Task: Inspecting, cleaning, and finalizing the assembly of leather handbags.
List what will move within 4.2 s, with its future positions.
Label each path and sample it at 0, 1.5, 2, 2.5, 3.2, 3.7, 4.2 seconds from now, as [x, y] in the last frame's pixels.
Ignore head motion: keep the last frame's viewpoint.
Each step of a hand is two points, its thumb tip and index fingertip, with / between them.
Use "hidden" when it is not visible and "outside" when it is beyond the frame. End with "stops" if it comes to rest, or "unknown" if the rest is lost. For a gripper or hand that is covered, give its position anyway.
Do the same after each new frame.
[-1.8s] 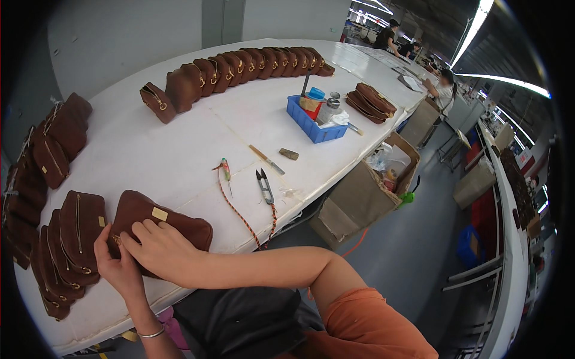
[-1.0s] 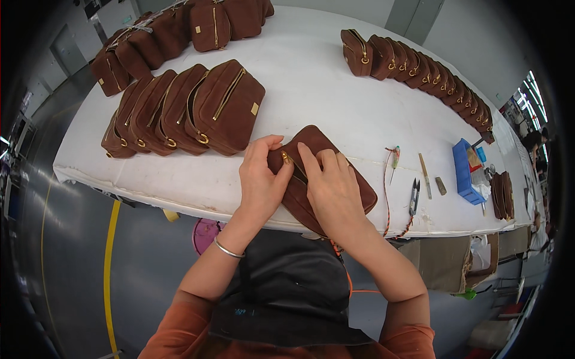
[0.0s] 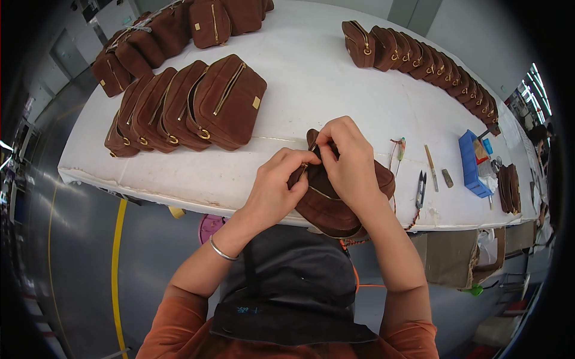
brown leather zip handbag: [337, 188] [346, 184] [348, 187] stops
left hand: [303, 174]/[312, 156] [306, 185]/[322, 161] stops
right hand: [326, 146]/[326, 140] [315, 181]/[314, 182] [318, 179]/[314, 180] [317, 178]/[311, 183] [313, 181]/[309, 185] [311, 186]/[309, 187] [312, 189]/[314, 189]

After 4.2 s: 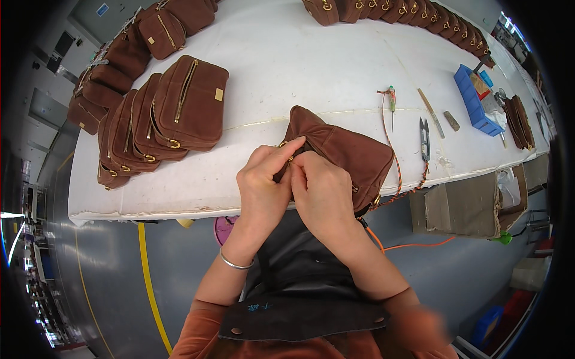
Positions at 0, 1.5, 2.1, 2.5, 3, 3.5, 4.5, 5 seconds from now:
brown leather zip handbag: [340, 160] [300, 170] [305, 190] [312, 188] [307, 192] [304, 193] [312, 188] [325, 185]
left hand: [290, 166]/[301, 138] [267, 146]/[254, 132] [293, 172]/[289, 170] [294, 167]/[292, 163] [294, 169]/[295, 161] [292, 172]/[293, 165] [300, 175]/[298, 163] [300, 175]/[295, 165]
right hand: [298, 168]/[300, 168] [292, 148]/[294, 138] [295, 138]/[298, 131] [297, 143]/[298, 141] [308, 167]/[303, 148] [309, 171]/[298, 163] [313, 165]/[307, 161] [333, 156]/[336, 150]

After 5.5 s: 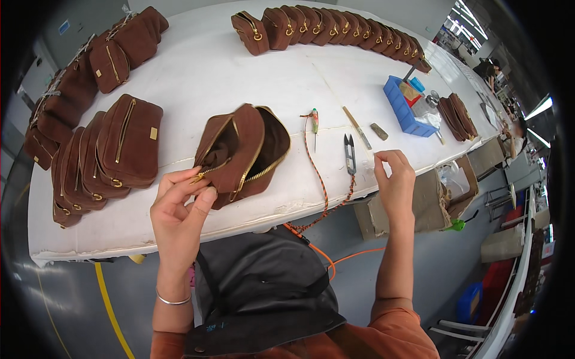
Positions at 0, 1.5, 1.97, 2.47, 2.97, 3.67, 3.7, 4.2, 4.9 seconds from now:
brown leather zip handbag: [241, 154] [233, 137] [235, 139] [222, 162] [228, 153] [237, 160] [239, 160] [253, 166] [241, 173]
left hand: [211, 192]/[207, 175] [227, 181]/[175, 133] [160, 272]/[164, 260] [226, 200]/[216, 176] [228, 172]/[237, 163] [255, 207]/[259, 181] [255, 208]/[259, 184] [218, 169]/[248, 173] [213, 177]/[237, 169]
right hand: [380, 161]/[380, 157] [277, 161]/[274, 109] [270, 167]/[269, 116] [267, 175]/[249, 125] [264, 143]/[263, 107] [280, 154]/[287, 119] [279, 157]/[285, 124] [291, 158]/[296, 130] [292, 170]/[293, 147]

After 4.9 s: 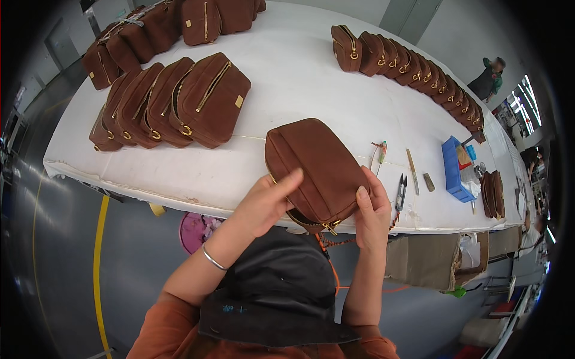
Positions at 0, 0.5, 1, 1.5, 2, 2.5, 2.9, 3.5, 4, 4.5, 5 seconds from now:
brown leather zip handbag: [314, 172] [321, 145] [341, 164] [335, 154] [324, 163] [318, 172] [309, 187] [306, 189] [308, 184] [305, 185] [301, 163]
left hand: [294, 166]/[312, 167] [281, 124]/[314, 122] [315, 152]/[336, 148] [313, 183]/[328, 162] [333, 197]/[341, 175] [318, 224]/[332, 195] [301, 179]/[321, 178] [288, 168]/[321, 171] [265, 158]/[308, 156] [273, 164]/[315, 162] [267, 170]/[301, 156]
right hand: [359, 188]/[361, 168] [369, 181]/[376, 157] [391, 152]/[383, 129] [366, 180]/[385, 147] [347, 198]/[367, 166] [345, 202]/[361, 176] [333, 224]/[349, 185] [328, 219]/[351, 188] [344, 220]/[358, 205] [341, 214]/[348, 212] [359, 225]/[380, 197]

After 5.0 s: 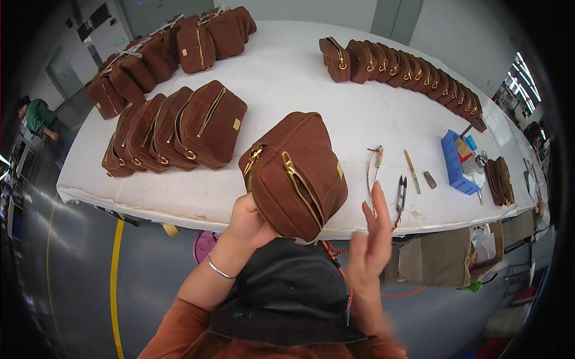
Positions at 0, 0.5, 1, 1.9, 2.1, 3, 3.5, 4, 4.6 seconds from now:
brown leather zip handbag: [295, 176] [297, 171] [327, 201] [315, 211] [318, 211] [293, 230] [290, 226] [291, 219] [289, 219]
left hand: [264, 185]/[295, 170] [282, 199]/[300, 171] [323, 235]/[335, 193] [330, 236]/[343, 195] [339, 229]/[355, 194] [303, 215]/[312, 185] [300, 211]/[308, 188] [299, 209]/[305, 187] [302, 216]/[306, 193]
right hand: [355, 229]/[373, 200] [333, 216]/[362, 176] [363, 192]/[368, 157] [343, 203]/[350, 172] [340, 200]/[347, 173] [354, 178]/[330, 156] [339, 180]/[322, 172] [344, 173]/[328, 166] [338, 178]/[323, 169]

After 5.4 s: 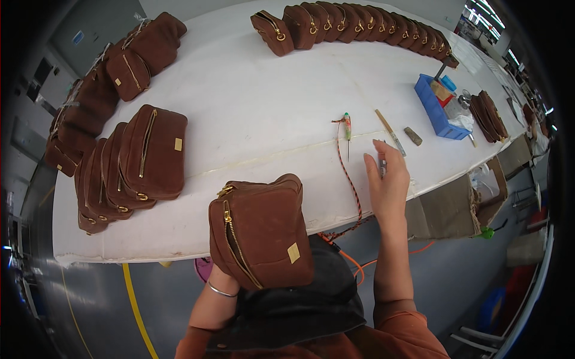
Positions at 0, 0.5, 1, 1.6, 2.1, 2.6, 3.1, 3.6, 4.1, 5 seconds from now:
brown leather zip handbag: [261, 233] [262, 231] [262, 231] [262, 232] [261, 233] [262, 230] [265, 231] [261, 171] [260, 173] [237, 142]
metal thread snips: [382, 162] [381, 157] [327, 205] [327, 207] [322, 195] [316, 195] [371, 191] [317, 292] [225, 281] [385, 163]
left hand: [280, 227]/[275, 200] [279, 224]/[275, 198] [270, 224]/[272, 199] [252, 224]/[261, 201] [241, 221]/[256, 199] [264, 226]/[275, 202] [283, 237]/[291, 212] [278, 179]/[282, 157] [264, 193]/[269, 171] [196, 130]/[228, 118]
right hand: [366, 161]/[374, 143] [385, 161]/[386, 143] [319, 212]/[312, 182] [311, 212]/[307, 181] [310, 203]/[302, 180] [310, 195]/[300, 175] [366, 179]/[359, 153] [313, 313]/[295, 299] [224, 292]/[213, 272] [375, 154]/[386, 131]

